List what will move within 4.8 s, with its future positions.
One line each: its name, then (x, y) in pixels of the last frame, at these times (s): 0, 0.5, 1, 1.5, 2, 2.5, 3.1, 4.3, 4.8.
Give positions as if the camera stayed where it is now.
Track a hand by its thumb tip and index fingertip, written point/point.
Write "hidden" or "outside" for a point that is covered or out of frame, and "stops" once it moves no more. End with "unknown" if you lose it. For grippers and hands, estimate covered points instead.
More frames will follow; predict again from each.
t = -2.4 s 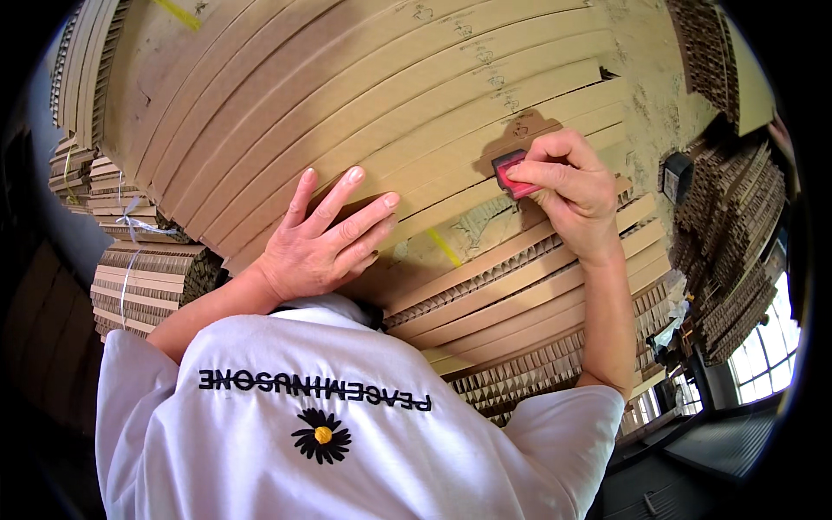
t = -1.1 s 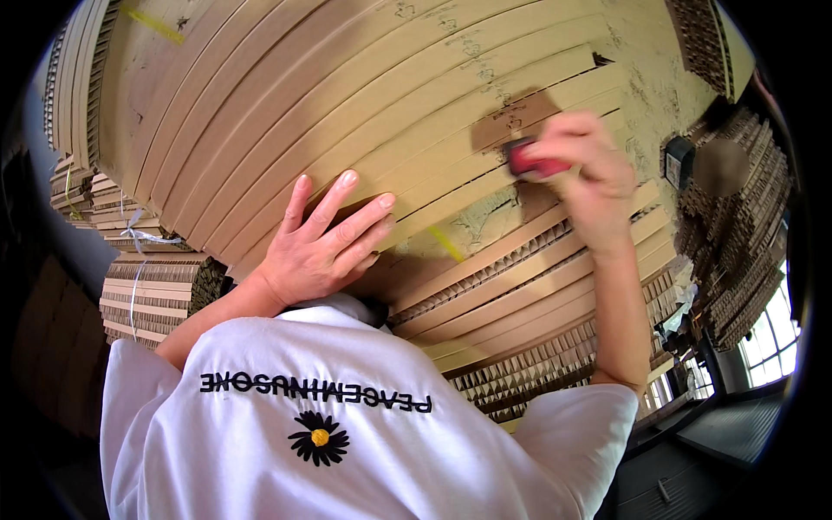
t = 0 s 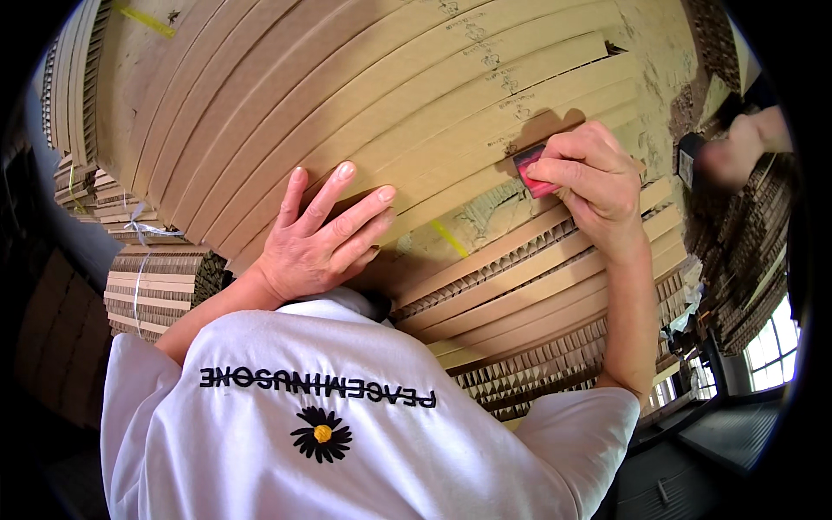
red and black hand stamp: (536, 170) (534, 172) (525, 173) (653, 302) (443, 202) (262, 55) hidden (496, 297) (477, 278)
bunch of stamped cardboard strips: (370, 110) (370, 110) (370, 110) (370, 110) (321, 85) (166, 6) outside stops
left hand: (361, 240)/(380, 214) (359, 244)/(379, 220) (355, 244)/(377, 216) (373, 225)/(392, 192) (230, 54)/(217, 30) (98, 44)/(125, 10) unknown
right hand: (551, 174)/(540, 167) (552, 174)/(536, 168) (538, 173)/(531, 171) (648, 313)/(655, 300) (450, 231)/(468, 199) (253, 79)/(286, 24) unknown

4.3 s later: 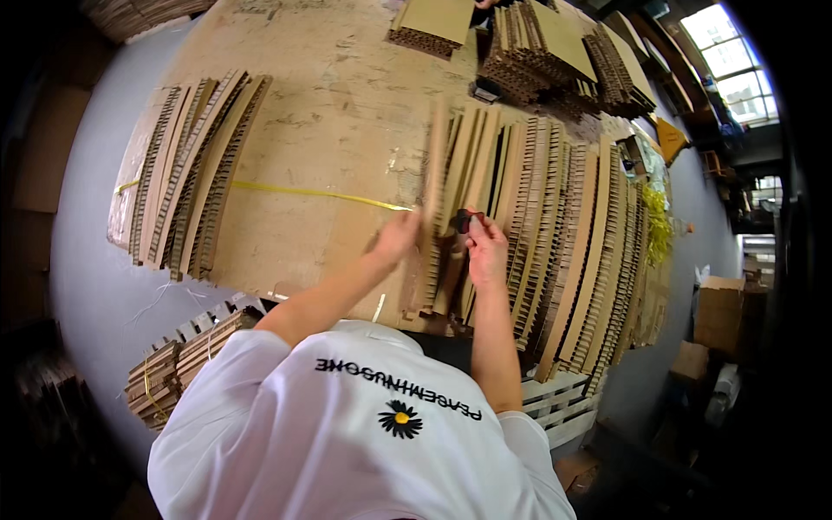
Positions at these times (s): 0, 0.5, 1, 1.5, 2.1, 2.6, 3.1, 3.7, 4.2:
red and black hand stamp: (465, 221) (439, 212) (389, 216) (416, 213) (395, 224) (431, 254) (460, 253) (453, 254) (456, 267)
honeycomb cardboard strip: hidden hidden (366, 185) (329, 176) (327, 163) (301, 169) stops
honeycomb cardboard strip: hidden hidden hidden (359, 173) (351, 167) (332, 172) (334, 172) (329, 176) (321, 166)
honeycomb cardboard strip: hidden hidden hidden hidden hidden (347, 180) (347, 180) (347, 180) (334, 169)
honeycomb cardboard strip: hidden hidden hidden hidden hidden (359, 185) (359, 185) (382, 189) (350, 169)
left hand: (414, 212)/(410, 219) (358, 209)/(343, 191) (368, 208)/(351, 192) (357, 217)/(351, 201) (334, 225)/(336, 195) (307, 234)/(299, 223) (330, 238)/(324, 232) (360, 249)/(363, 242) (341, 226)/(344, 214)
right hand: (478, 219)/(476, 212) (440, 209)/(450, 193) (402, 213)/(398, 207) (428, 213)/(426, 209) (408, 223)/(406, 215) (443, 254)/(440, 250) (470, 257)/(467, 253) (463, 259)/(459, 255) (468, 269)/(464, 267)

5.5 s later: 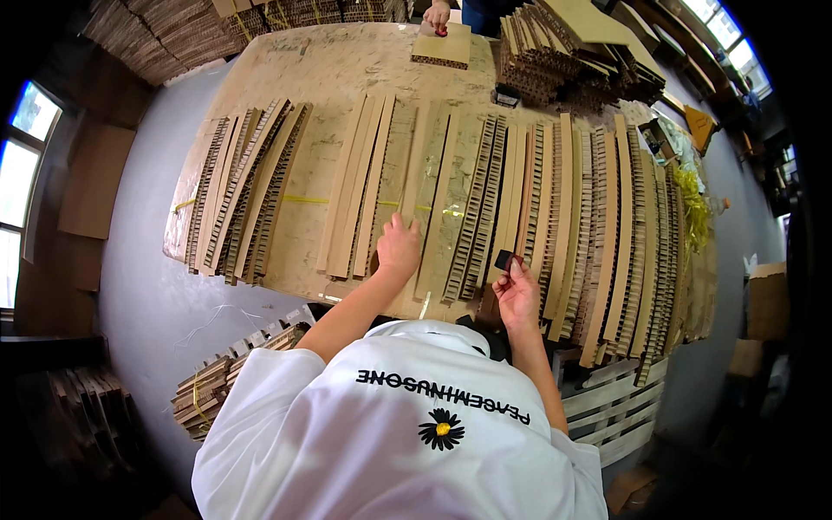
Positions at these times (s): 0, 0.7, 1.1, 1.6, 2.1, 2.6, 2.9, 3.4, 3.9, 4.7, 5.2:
red and black hand stamp: (506, 261) (502, 263) (514, 271) (520, 255) (505, 236) (509, 240) (510, 244) (529, 247) (502, 235) (415, 198) (367, 141)
honeycomb cardboard strip: (339, 182) (339, 182) (339, 182) (339, 182) (339, 182) (339, 182) (339, 182) (339, 182) (339, 182) (318, 190) (318, 194)
honeycomb cardboard strip: (351, 183) (351, 183) (351, 183) (351, 183) (351, 183) (351, 183) (351, 183) (351, 183) (351, 183) (331, 189) (327, 194)
honeycomb cardboard strip: (361, 185) (361, 185) (361, 185) (361, 185) (361, 185) (361, 185) (361, 185) (361, 185) (361, 185) (346, 185) (337, 194)
honeycomb cardboard strip: (374, 186) (374, 186) (374, 186) (374, 186) (374, 186) (374, 186) (374, 186) (374, 186) (374, 186) (361, 189) (347, 194)
honeycomb cardboard strip: (393, 188) (406, 182) (388, 184) (386, 186) (386, 186) (386, 186) (386, 186) (386, 186) (386, 186) (373, 195) (364, 203)
honeycomb cardboard strip: (416, 188) (420, 186) (400, 187) (398, 190) (398, 190) (398, 190) (398, 190) (398, 190) (398, 190) (383, 198) (373, 205)
honeycomb cardboard strip: (439, 204) (439, 204) (412, 191) (405, 193) (427, 191) hidden hidden hidden hidden hidden hidden
honeycomb cardboard strip: (469, 208) (469, 208) (469, 208) (479, 207) (442, 185) (450, 189) (418, 188) (406, 195) (406, 195) (393, 202) (381, 208)
honeycomb cardboard strip: (486, 208) (486, 208) (486, 208) (492, 208) (453, 188) (469, 193) (437, 189) (430, 200) (430, 191) (401, 203) (388, 211)
pair of honeycomb cardboard strips: (508, 214) (508, 214) (508, 214) (508, 214) (508, 214) (508, 214) (508, 214) (502, 216) (450, 192) (414, 214) (414, 214)
left hand: (409, 240)/(411, 219) (421, 240)/(417, 223) (425, 235)/(426, 221) (481, 256)/(462, 232) (428, 235)/(428, 204) (453, 229)/(455, 204) (433, 228)/(427, 210) (497, 262)/(493, 231) (451, 236)/(451, 209) (345, 184)/(326, 171) (349, 202)/(319, 197)
right hand: (517, 263)/(513, 262) (514, 264)/(509, 263) (525, 273)/(520, 271) (532, 258)/(528, 257) (516, 236)/(511, 236) (520, 241)/(516, 241) (521, 245)/(517, 244) (538, 248)/(535, 247) (514, 234)/(509, 234) (420, 196)/(421, 193) (375, 141)/(367, 135)

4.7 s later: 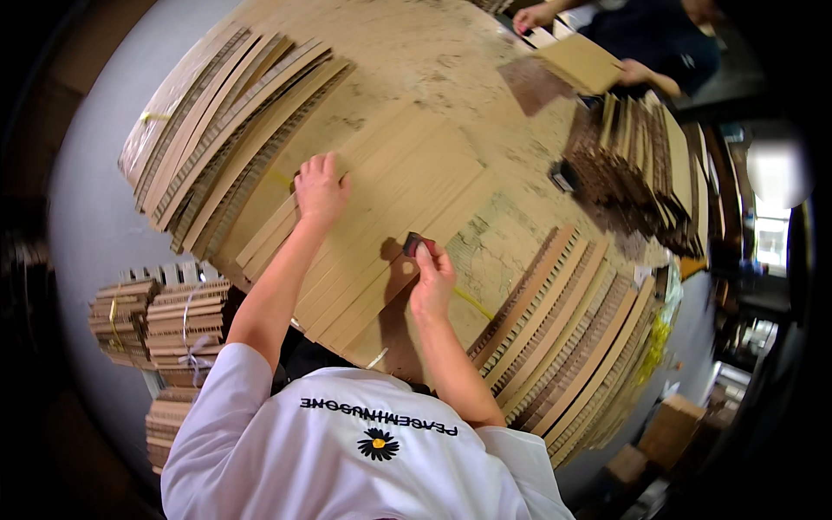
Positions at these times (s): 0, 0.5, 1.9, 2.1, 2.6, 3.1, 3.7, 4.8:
red and black hand stamp: (417, 244) (399, 156) (355, 157) (355, 156) (356, 157) (386, 109) (380, 150) (395, 116)
honeycomb cardboard strip: (347, 187) (333, 200) stops
honeycomb cardboard strip: (361, 196) (343, 206) stops
honeycomb cardboard strip: (372, 208) (360, 223) hidden hidden hidden hidden hidden hidden
honeycomb cardboard strip: (381, 218) (368, 232) hidden hidden hidden hidden hidden hidden
honeycomb cardboard strip: (390, 229) (376, 241) hidden hidden hidden hidden hidden hidden
honeycomb cardboard strip: (399, 238) (383, 250) hidden hidden hidden hidden hidden hidden
left hand: (346, 180)/(331, 154) (342, 208)/(311, 189) (347, 223)/(313, 198) (345, 223)/(312, 197) (344, 226)/(309, 199) (339, 225)/(306, 196) (337, 227)/(305, 196) (336, 218)/(309, 193)
right hand: (424, 247)/(426, 241) (408, 162)/(403, 152) (363, 158)/(351, 149) (363, 159)/(351, 149) (364, 158)/(352, 150) (383, 123)/(379, 114) (385, 157)/(378, 147) (395, 126)/(389, 117)

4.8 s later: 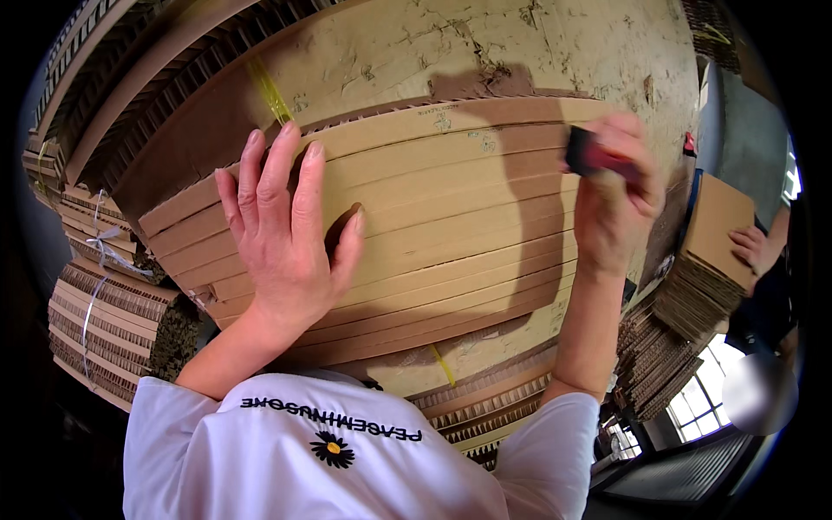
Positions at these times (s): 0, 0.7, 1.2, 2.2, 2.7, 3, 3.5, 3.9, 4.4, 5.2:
red and black hand stamp: (593, 155) (500, 178) (497, 178) (466, 221) (461, 224) (463, 224) (462, 224) (561, 246) (508, 229) (503, 230)
left hand: (344, 211)/(315, 147) (333, 213)/(312, 147) (331, 213)/(310, 146) (334, 213)/(311, 149) (334, 215)/(314, 149) (335, 219)/(314, 150) (334, 218)/(314, 151) (331, 211)/(311, 146) stops
right hand: (576, 168)/(581, 143) (505, 187)/(499, 171) (508, 185)/(497, 169) (477, 230)/(465, 218) (468, 233)/(457, 216) (476, 234)/(459, 217) (476, 233)/(458, 216) (549, 250)/(563, 242) (502, 245)/(509, 227) (507, 239)/(501, 225)

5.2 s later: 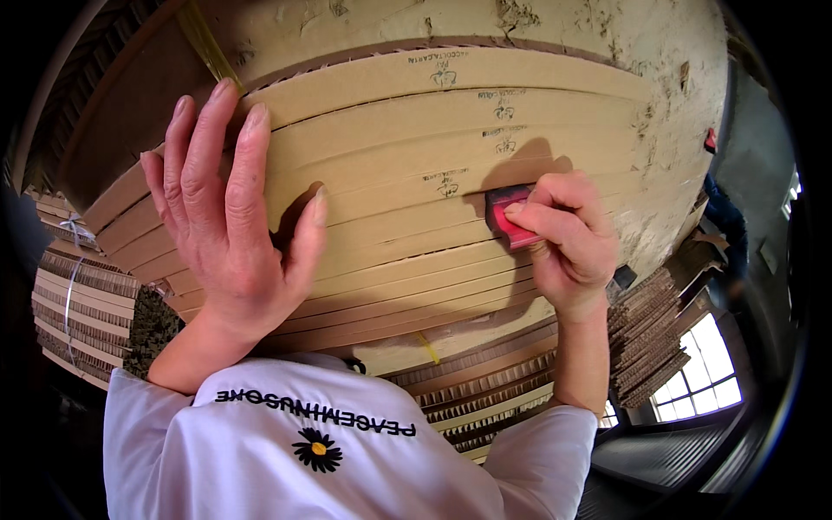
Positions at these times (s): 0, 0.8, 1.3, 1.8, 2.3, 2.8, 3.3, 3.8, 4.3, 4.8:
red and black hand stamp: (512, 216) (537, 245) (487, 248) (487, 245) (489, 246) (486, 245) (512, 262) (508, 253) (507, 253) (557, 278)
left hand: (293, 185)/(259, 104) (296, 174)/(266, 97) (297, 174)/(267, 98) (309, 177)/(279, 94) (312, 181)/(270, 95) (296, 176)/(267, 97) (303, 175)/(269, 99) unknown
right hand: (515, 225)/(511, 211) (536, 248)/(546, 241) (493, 254)/(491, 246) (490, 254)/(488, 243) (497, 260)/(487, 243) (502, 250)/(490, 243) (507, 271)/(517, 261) (510, 262)/(513, 250) (508, 259)/(510, 249) (535, 275)/(548, 273)

